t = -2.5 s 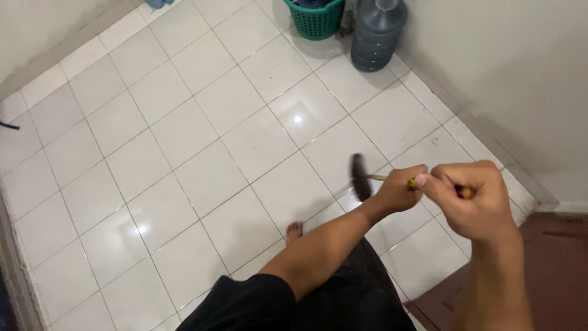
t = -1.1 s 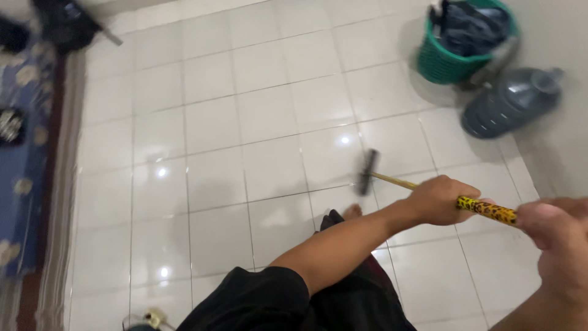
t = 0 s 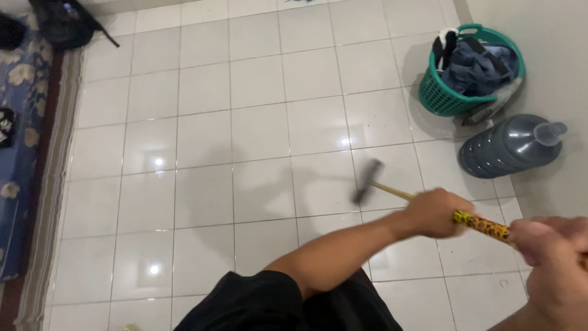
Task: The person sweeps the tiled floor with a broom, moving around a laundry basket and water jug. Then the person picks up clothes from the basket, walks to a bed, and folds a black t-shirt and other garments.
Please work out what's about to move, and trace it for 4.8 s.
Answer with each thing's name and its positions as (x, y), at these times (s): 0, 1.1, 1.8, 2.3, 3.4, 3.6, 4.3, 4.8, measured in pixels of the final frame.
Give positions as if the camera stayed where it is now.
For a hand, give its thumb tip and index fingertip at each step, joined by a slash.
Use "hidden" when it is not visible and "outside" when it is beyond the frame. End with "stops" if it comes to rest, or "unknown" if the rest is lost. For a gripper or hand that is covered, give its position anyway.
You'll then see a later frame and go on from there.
broom with yellow leopard-print handle: (402, 195) (394, 127) (378, 92) (364, 40) outside outside outside (455, 39)
left hand: (458, 223)/(457, 220) (440, 171)/(436, 171) (408, 141)/(404, 138) (390, 91)/(387, 91) (412, 43)/(409, 39) (403, 48)/(395, 41) (455, 70)/(449, 66) (453, 104)/(443, 94)
right hand: (532, 227)/(538, 248) (515, 157)/(514, 195) (402, 74)/(403, 90) (417, 48)/(413, 66) outside outside/(409, 7) outside (493, 48)/(482, 54)

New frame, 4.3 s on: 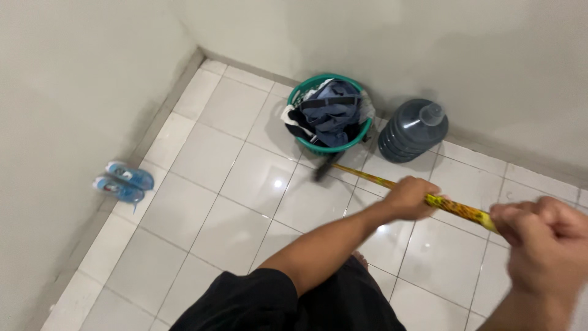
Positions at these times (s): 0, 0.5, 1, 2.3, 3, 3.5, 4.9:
broom with yellow leopard-print handle: (381, 182) (405, 187) (447, 178) (511, 230) (519, 254) (540, 261) (525, 293)
left hand: (435, 206)/(424, 205) (450, 214)/(432, 213) (467, 214)/(463, 210) (556, 237)/(524, 245) (562, 261)/(532, 271) outside/(557, 299) outside
right hand: (506, 203)/(520, 236) (512, 228)/(532, 258) (535, 236)/(542, 257) outside outside outside outside

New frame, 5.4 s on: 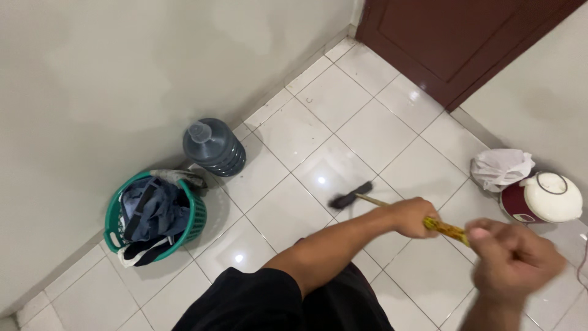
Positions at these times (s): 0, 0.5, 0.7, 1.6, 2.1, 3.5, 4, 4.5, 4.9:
broom with yellow leopard-print handle: (380, 203) (380, 162) (434, 165) (413, 105) (398, 68) (457, 19) (433, 17) outside outside
left hand: (435, 234)/(431, 232) (412, 196)/(411, 192) (474, 204)/(470, 199) (453, 139)/(452, 133) (433, 110)/(437, 103) (483, 53)/(478, 52) (445, 44)/(433, 46) (425, 8)/(418, 17) outside
right hand: (484, 234)/(497, 263) (481, 227)/(500, 248) (555, 217)/(558, 230) (469, 115)/(489, 133) (487, 73)/(506, 93) (558, 18)/outside (470, 12)/(498, 2) outside outside

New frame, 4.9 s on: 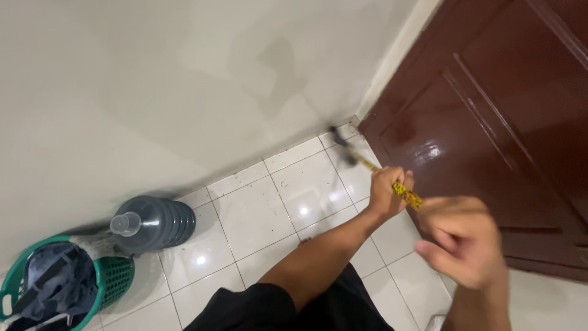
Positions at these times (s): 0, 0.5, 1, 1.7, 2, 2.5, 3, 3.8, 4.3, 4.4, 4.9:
broom with yellow leopard-print handle: (370, 165) (339, 162) (377, 166) (359, 176) (364, 166) (348, 172) (298, 249) (332, 207) (337, 186) (339, 182) (358, 179)
left hand: (409, 175)/(396, 187) (375, 171)/(367, 183) (421, 178)/(409, 187) (409, 187)/(401, 185) (415, 188)/(409, 180) (397, 180)/(394, 176) (335, 202)/(334, 201) (334, 151)/(337, 162) (341, 142)/(341, 152) (343, 135)/(343, 147) (348, 129)/(356, 147)
right hand: (423, 246)/(463, 244) (392, 214)/(425, 206) (415, 209)/(454, 215) (421, 190)/(456, 198) (452, 198)/(497, 215) (440, 198)/(484, 208) (366, 196)/(387, 189) (399, 121)/(415, 87) (376, 158)/(387, 126) (389, 157)/(403, 123) (392, 139)/(402, 106)

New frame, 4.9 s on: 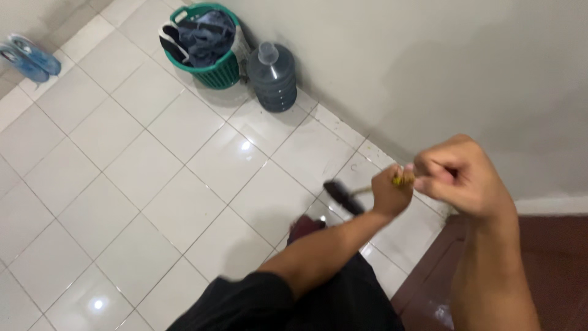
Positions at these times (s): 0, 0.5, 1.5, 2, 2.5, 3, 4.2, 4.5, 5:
broom with yellow leopard-print handle: (366, 189) (375, 172) (351, 143) (289, 114) (275, 92) (267, 94) (315, 94) (353, 105) (372, 124)
left hand: (411, 169)/(397, 186) (422, 160)/(406, 178) (415, 141)/(400, 151) (333, 129)/(330, 129) (327, 116)/(328, 115) (315, 127)/(312, 125) (349, 132)/(350, 129) (393, 138)/(391, 138) (412, 140)/(404, 140)
right hand: (420, 185)/(461, 177) (432, 202)/(468, 191) (466, 159)/(503, 160) (338, 100)/(356, 110) (365, 61)/(371, 76) (306, 85)/(311, 100) (362, 103)/(368, 117) (428, 112)/(440, 124) (442, 125)/(468, 133)

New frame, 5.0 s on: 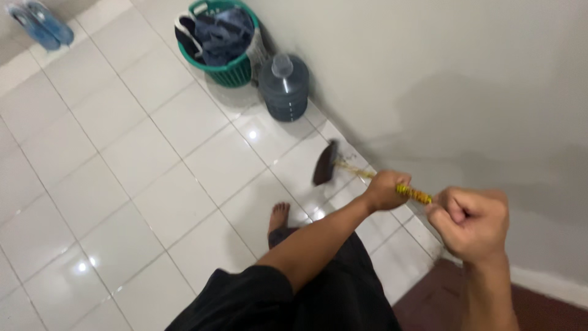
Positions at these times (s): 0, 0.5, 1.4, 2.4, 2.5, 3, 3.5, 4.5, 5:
broom with yellow leopard-print handle: (366, 174) (392, 225) (412, 228) (475, 161) (479, 164) (459, 181) (443, 186) hidden hidden
left hand: (407, 192)/(398, 191) (446, 210)/(433, 223) (454, 187)/(448, 198) (482, 175)/(462, 148) (469, 180)/(455, 149) (404, 184)/(394, 169) (382, 195)/(376, 187) (201, 108)/(199, 107) (152, 48)/(150, 50)
right hand: (439, 207)/(466, 226) (549, 270)/outside (506, 194)/(549, 216) (523, 128)/(533, 119) (520, 131)/(537, 122) (527, 137)/(552, 131) (530, 145)/(553, 150) (201, 60)/(212, 29) (184, 44)/(193, 21)

